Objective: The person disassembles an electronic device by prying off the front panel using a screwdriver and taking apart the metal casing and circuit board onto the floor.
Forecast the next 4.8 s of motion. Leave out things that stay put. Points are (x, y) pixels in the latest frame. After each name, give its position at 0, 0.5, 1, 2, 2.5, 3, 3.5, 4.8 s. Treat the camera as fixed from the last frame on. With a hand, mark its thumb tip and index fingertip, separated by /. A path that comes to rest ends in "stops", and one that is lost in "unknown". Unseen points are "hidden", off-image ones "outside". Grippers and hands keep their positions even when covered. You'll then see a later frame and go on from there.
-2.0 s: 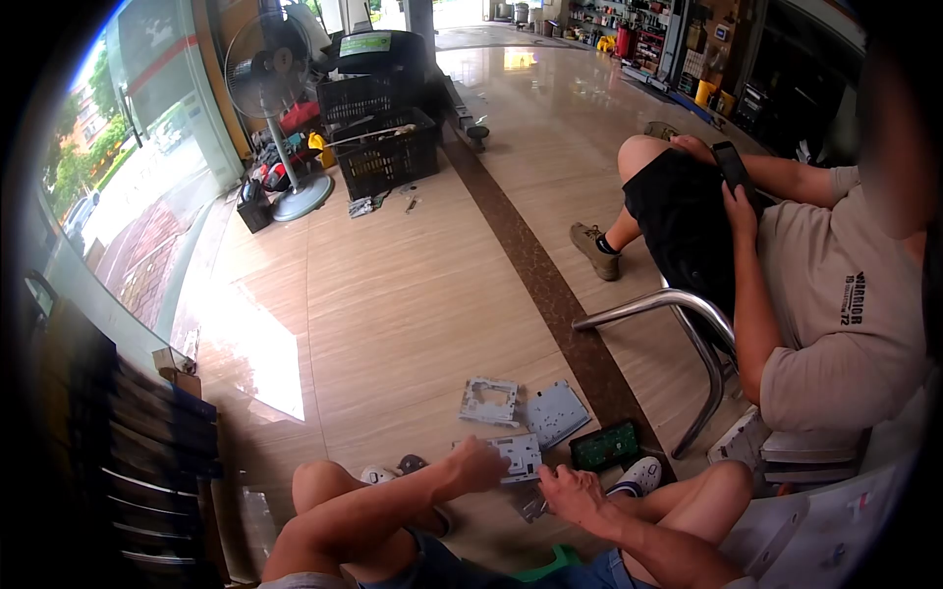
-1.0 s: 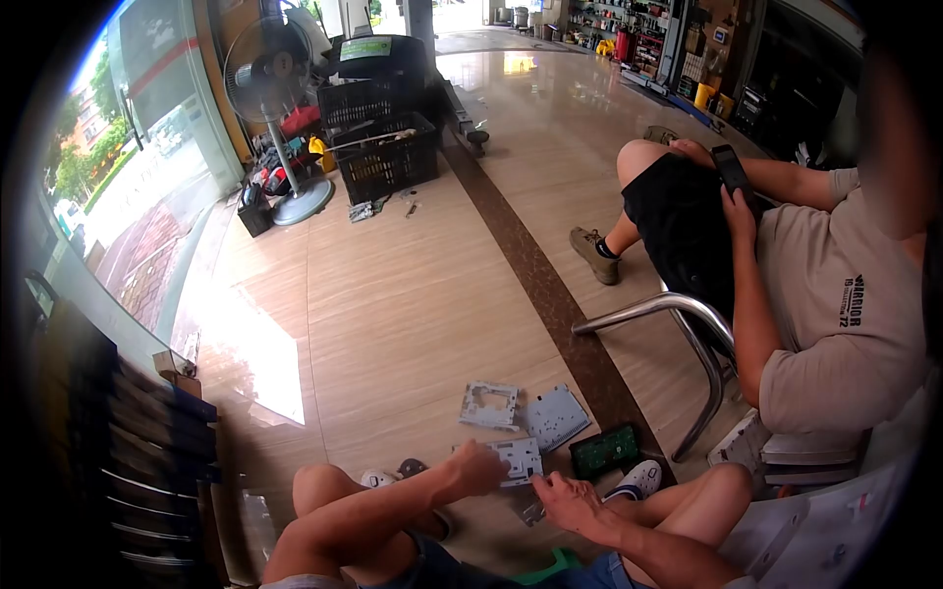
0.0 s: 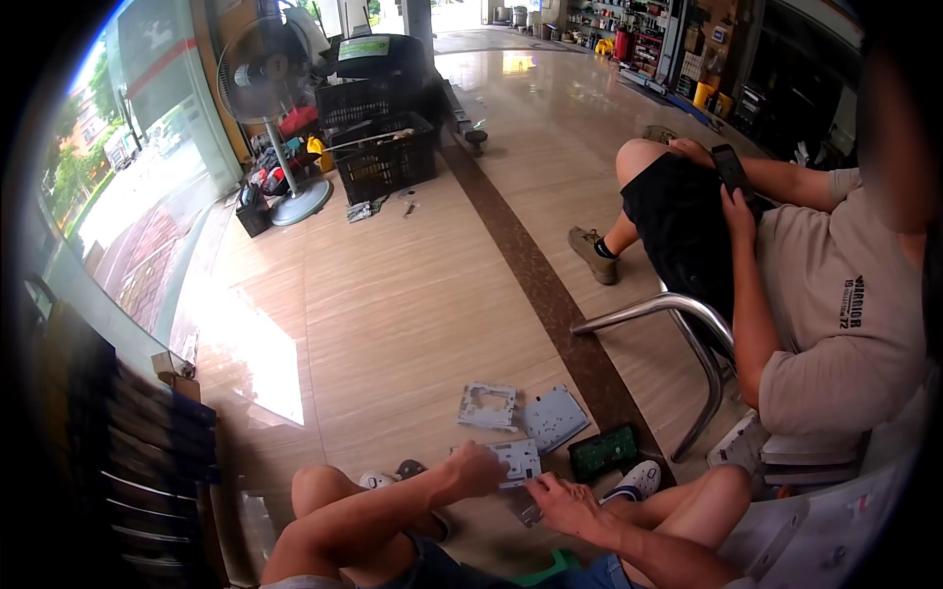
right hand: (545, 503)/(532, 486) (551, 494)/(549, 489) (546, 498)/(541, 490) (552, 497)/(547, 492) (542, 494)/(554, 485) (548, 496)/(548, 487) (541, 495)/(552, 493) (548, 496)/(545, 489)

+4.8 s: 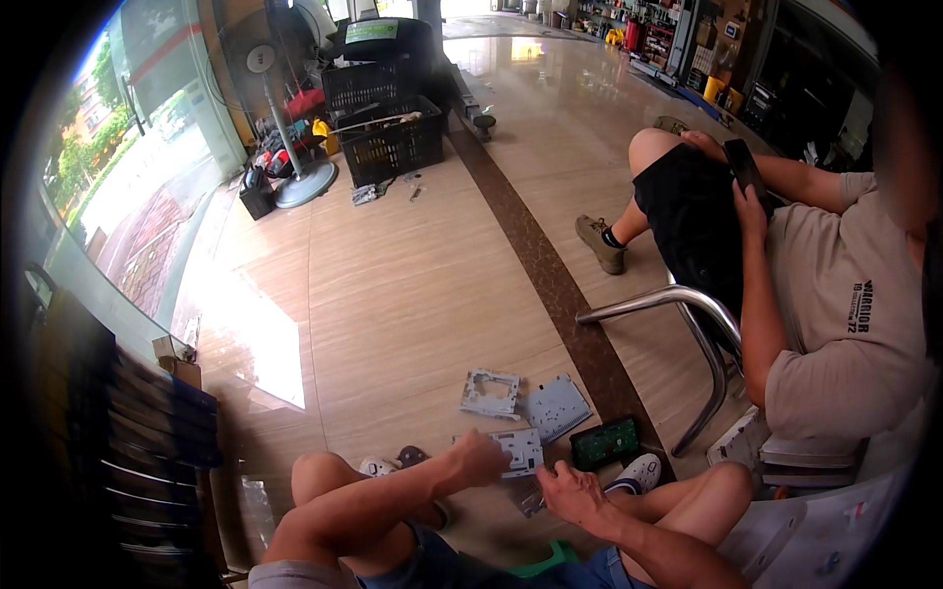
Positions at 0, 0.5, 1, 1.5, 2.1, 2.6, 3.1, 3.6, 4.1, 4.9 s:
right hand: (550, 487)/(547, 480) (545, 492)/(545, 483) (550, 488)/(547, 479) (541, 489)/(536, 478) (538, 490)/(530, 478) (536, 489)/(526, 475) (536, 487)/(529, 474) (536, 490)/(534, 478) (545, 486)/(547, 477) (544, 483)/(546, 469)

